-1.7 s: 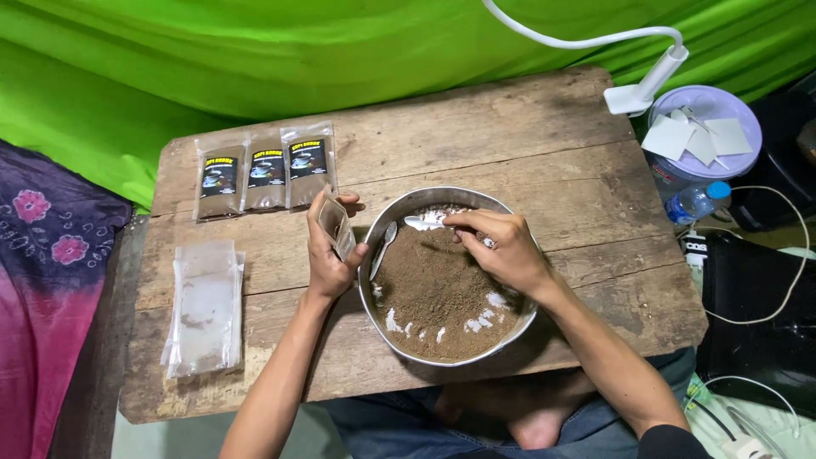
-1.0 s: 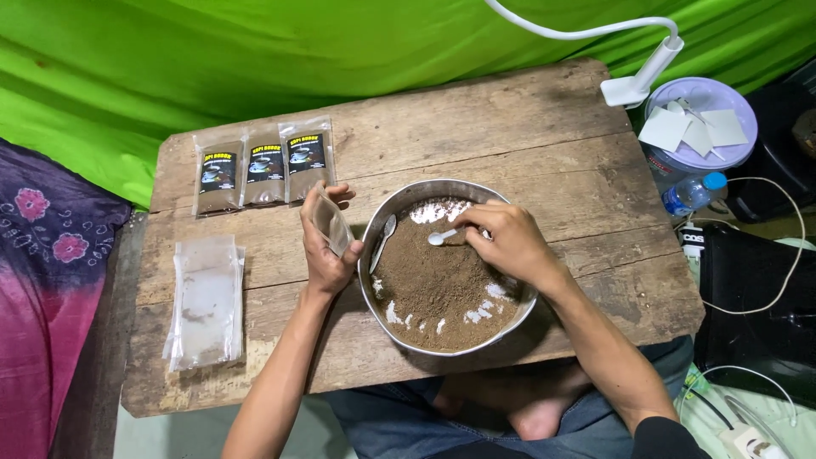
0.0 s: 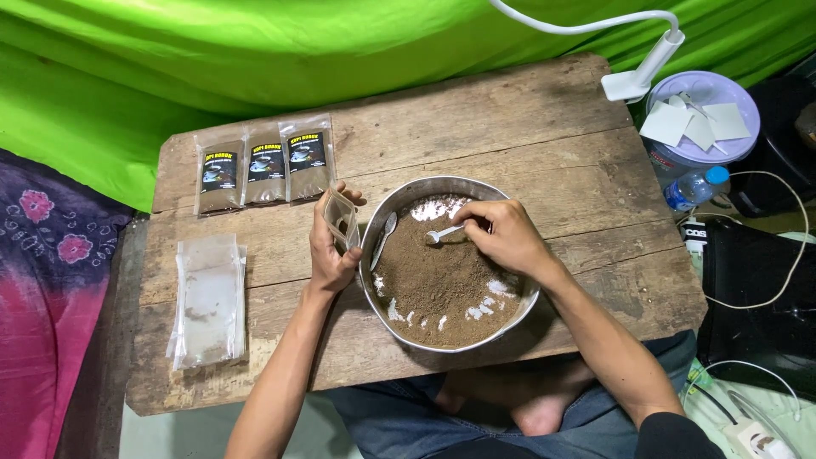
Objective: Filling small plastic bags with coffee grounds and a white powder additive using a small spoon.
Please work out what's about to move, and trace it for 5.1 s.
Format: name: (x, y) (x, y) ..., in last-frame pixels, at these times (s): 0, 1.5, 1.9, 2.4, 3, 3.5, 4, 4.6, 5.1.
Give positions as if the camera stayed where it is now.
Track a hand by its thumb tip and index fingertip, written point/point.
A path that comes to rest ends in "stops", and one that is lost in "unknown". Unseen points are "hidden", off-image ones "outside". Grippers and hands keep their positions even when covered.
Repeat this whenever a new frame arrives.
small white plastic spoon: (450, 231) (390, 198) (386, 197) (450, 219) (455, 230) (453, 231) (452, 224) stops
right hand: (471, 228)/(456, 228) (421, 191)/(406, 184) (422, 209)/(402, 200) (474, 212)/(457, 211) (472, 216)/(458, 219) (470, 223)/(458, 225) (472, 217)/(455, 218) (477, 214)/(461, 211) (477, 212)/(461, 210)

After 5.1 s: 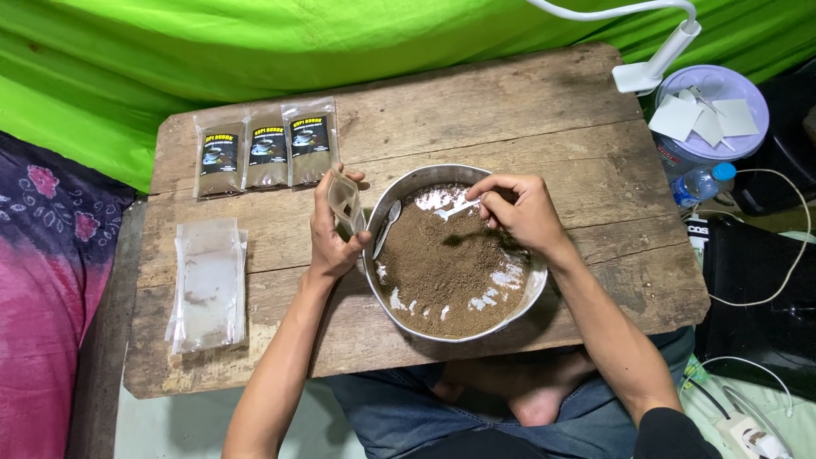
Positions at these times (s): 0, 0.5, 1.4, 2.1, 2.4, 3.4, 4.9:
small clear plastic bag: (344, 203) (354, 204) (360, 208) (346, 201) (332, 198) (340, 194) (338, 204)
small white plastic spoon: (459, 208) (416, 185) (385, 189) (451, 169) (448, 188) (451, 195) (456, 210)
left hand: (375, 235)/(341, 163) (381, 232)/(348, 165) (386, 239)/(355, 167) (375, 226)/(339, 164) (366, 220)/(325, 161) (375, 218)/(338, 159) (363, 239)/(334, 157)
right hand: (485, 199)/(468, 196) (448, 178)/(432, 170) (422, 206)/(400, 180) (481, 177)/(463, 169) (473, 193)/(458, 187) (474, 199)/(457, 196) (480, 203)/(466, 204)

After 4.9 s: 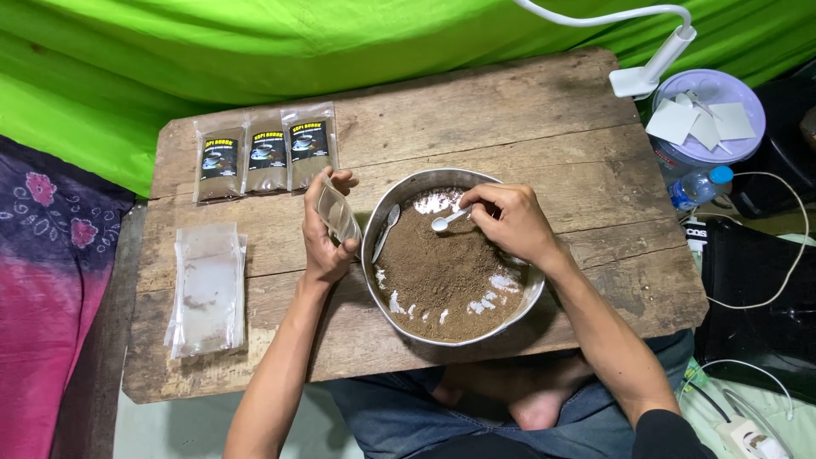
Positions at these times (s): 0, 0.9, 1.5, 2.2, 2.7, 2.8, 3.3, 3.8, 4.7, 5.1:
small white plastic spoon: (454, 217) (457, 220) (461, 214) (461, 214) (461, 213) (460, 212) (460, 211) (441, 195) (366, 199) (440, 188)
left hand: (361, 248)/(332, 166) (366, 238)/(334, 170) (364, 237)/(332, 171) (363, 242)/(329, 167) (350, 250)/(329, 167) (350, 248)/(330, 167) (372, 241)/(337, 170) (373, 238)/(342, 172) (376, 242)/(345, 174) (351, 228)/(307, 165)
right hand: (478, 210)/(465, 211) (481, 209)/(464, 209) (486, 200)/(471, 199) (485, 201)/(470, 199) (486, 202)/(471, 198) (486, 201)/(471, 198) (486, 200)/(471, 197) (463, 186)/(448, 179) (404, 212)/(380, 201) (474, 192)/(457, 187)

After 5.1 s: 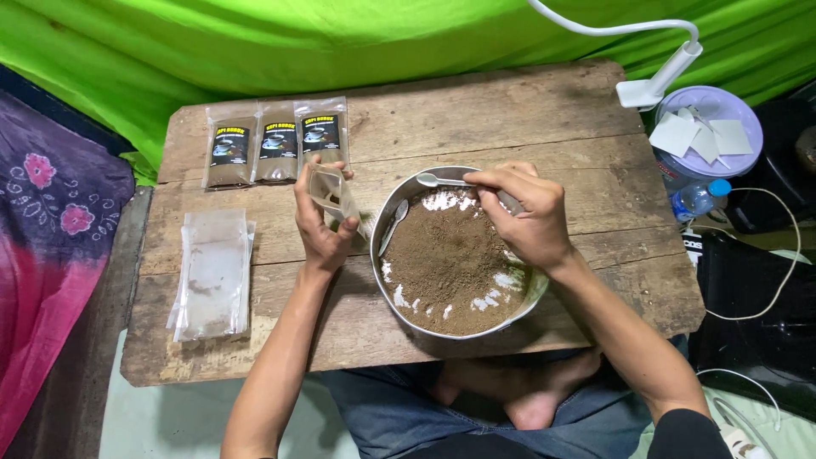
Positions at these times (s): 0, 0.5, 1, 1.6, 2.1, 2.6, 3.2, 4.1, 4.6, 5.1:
small clear plastic bag: (334, 199) (343, 195) (345, 198) (356, 198) (351, 201) (354, 202) stops
small white plastic spoon: (447, 182) (466, 188) (478, 233) (480, 228) (477, 220) (474, 199) (402, 180) (458, 223) (467, 215) (416, 185)
left hand: (359, 219)/(319, 157) (370, 217)/(333, 159) (368, 226)/(340, 162) (374, 229)/(349, 164) (369, 232)/(348, 166) (373, 233)/(352, 167) (384, 237)/(361, 169) stops
right hand: (481, 187)/(464, 182) (499, 190)/(485, 186) (496, 223)/(484, 221) (504, 221)/(490, 220) (507, 209)/(493, 204) (498, 190)/(485, 184) (440, 178)/(419, 168) (476, 223)/(468, 220) (495, 206)/(480, 204) (449, 175)/(435, 167)

